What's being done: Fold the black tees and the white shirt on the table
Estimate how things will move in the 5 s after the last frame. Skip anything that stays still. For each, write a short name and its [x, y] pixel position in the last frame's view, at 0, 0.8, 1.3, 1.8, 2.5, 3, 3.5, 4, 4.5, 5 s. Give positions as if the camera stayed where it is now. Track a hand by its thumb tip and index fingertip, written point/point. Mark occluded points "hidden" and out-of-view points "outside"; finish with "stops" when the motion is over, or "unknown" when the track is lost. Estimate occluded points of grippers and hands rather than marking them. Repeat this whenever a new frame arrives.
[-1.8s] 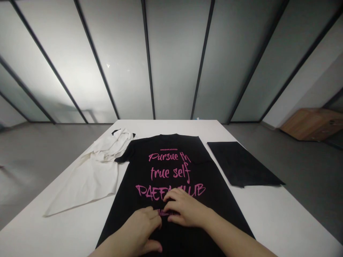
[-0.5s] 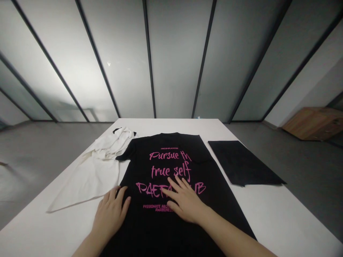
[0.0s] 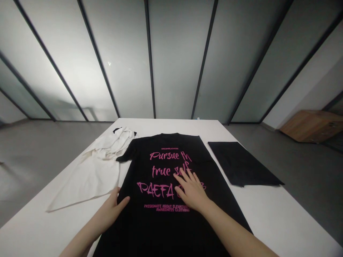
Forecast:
left hand: [130, 194]/[126, 191] [136, 199]/[137, 188] [157, 182]/[156, 171] [159, 155]/[154, 149] [151, 151]/[150, 149] [136, 151]/[133, 153] unknown
right hand: [175, 187]/[174, 175] [161, 243]/[156, 198] [183, 181]/[181, 175] [183, 160]/[189, 152] [185, 159]/[182, 161] [188, 156]/[185, 157] [190, 154]/[187, 155] [203, 148]/[203, 148] [206, 148]/[205, 148] [169, 156]/[165, 153]

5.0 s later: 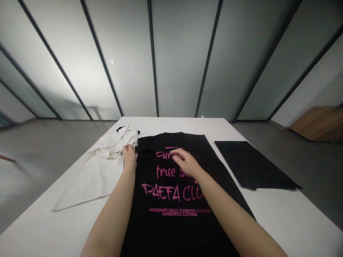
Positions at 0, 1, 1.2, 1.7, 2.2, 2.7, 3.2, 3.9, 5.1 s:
right hand: [174, 156]/[170, 153] [160, 147]/[158, 144] [153, 147]/[150, 143] [157, 143]/[155, 139] [166, 141]/[164, 137] [166, 147]/[168, 141] [169, 135]/[169, 136] [166, 151]/[163, 148] [228, 178]/[229, 170]

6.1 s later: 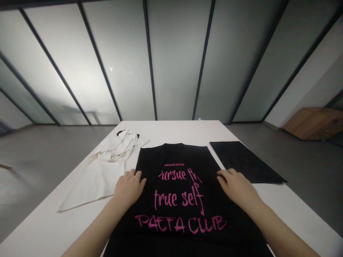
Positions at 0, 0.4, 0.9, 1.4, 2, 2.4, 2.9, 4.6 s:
black tee with pink lettering: [180, 210] [178, 209] [178, 207] [178, 207] [176, 188] [175, 180] stops
left hand: [144, 179]/[141, 176] [162, 154]/[160, 149] [156, 150]/[153, 147] [152, 161]/[147, 154] [159, 156]/[154, 150] [158, 149]/[154, 145] [157, 163]/[152, 155] [142, 143]/[140, 142]
right hand: [218, 178]/[217, 174] [185, 154]/[185, 148] [191, 149]/[193, 145] [194, 164]/[195, 155] [188, 156]/[189, 150] [186, 151]/[187, 146] [193, 160]/[192, 154] [195, 163]/[194, 157]

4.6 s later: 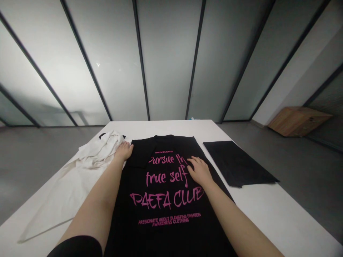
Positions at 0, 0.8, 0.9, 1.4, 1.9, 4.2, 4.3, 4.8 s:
left hand: [132, 146]/[130, 145] [130, 146]/[129, 146] [130, 144]/[129, 144] [150, 154]/[149, 151] [140, 167]/[135, 160] [218, 162]/[206, 160] [217, 164]/[205, 159] [197, 154]/[196, 156]
right hand: [189, 166]/[188, 160] [190, 165]/[187, 160] [190, 165]/[187, 160] [189, 164]/[193, 155] [192, 162]/[198, 155] [220, 204]/[212, 194] [220, 208]/[208, 192] [227, 236]/[195, 203]

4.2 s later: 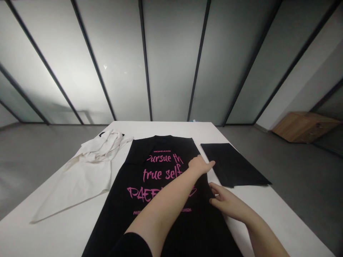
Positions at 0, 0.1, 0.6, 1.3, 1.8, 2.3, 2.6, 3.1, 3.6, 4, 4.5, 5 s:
black tee with pink lettering: [162, 184] [162, 184] [160, 184] [154, 185] [154, 185] [153, 185] [153, 185] [153, 185] [153, 185] [153, 186] [152, 176] [151, 172]
left hand: [213, 163]/[202, 161] [212, 164]/[201, 160] [193, 155]/[192, 156] [168, 153]/[165, 152] [167, 154]/[168, 151] [169, 153]/[169, 152] [178, 162]/[176, 155] [178, 160]/[173, 153] [173, 165]/[169, 156] [172, 158]/[169, 151] [169, 149]/[167, 144] [167, 148]/[167, 147]
right hand: [210, 202]/[204, 192] [210, 205]/[200, 190] [211, 229]/[185, 198] outside outside [194, 197]/[189, 190] [190, 194]/[183, 189] [171, 233]/[167, 197] [176, 203]/[175, 187] [173, 189]/[175, 175] [171, 167]/[173, 158] [172, 172]/[176, 161]

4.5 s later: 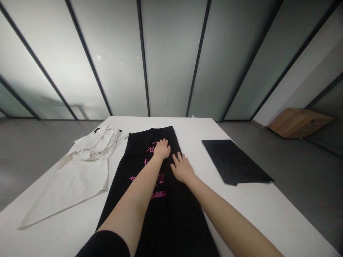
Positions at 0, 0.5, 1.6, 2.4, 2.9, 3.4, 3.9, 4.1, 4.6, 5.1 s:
left hand: [169, 146]/[167, 140] [168, 144]/[167, 144] [166, 194]/[170, 181] [161, 186]/[165, 187] [167, 190]/[170, 179] [166, 189]/[168, 175] [167, 195]/[167, 179] [164, 188]/[166, 179] [160, 184]/[165, 179] [161, 185]/[166, 179]
right hand: [172, 164]/[174, 155] [173, 170]/[177, 159] outside outside [174, 225]/[170, 196] [173, 186]/[169, 182] [165, 156]/[166, 150] [165, 162]/[168, 154] [166, 209]/[173, 184] [175, 247]/[174, 201]

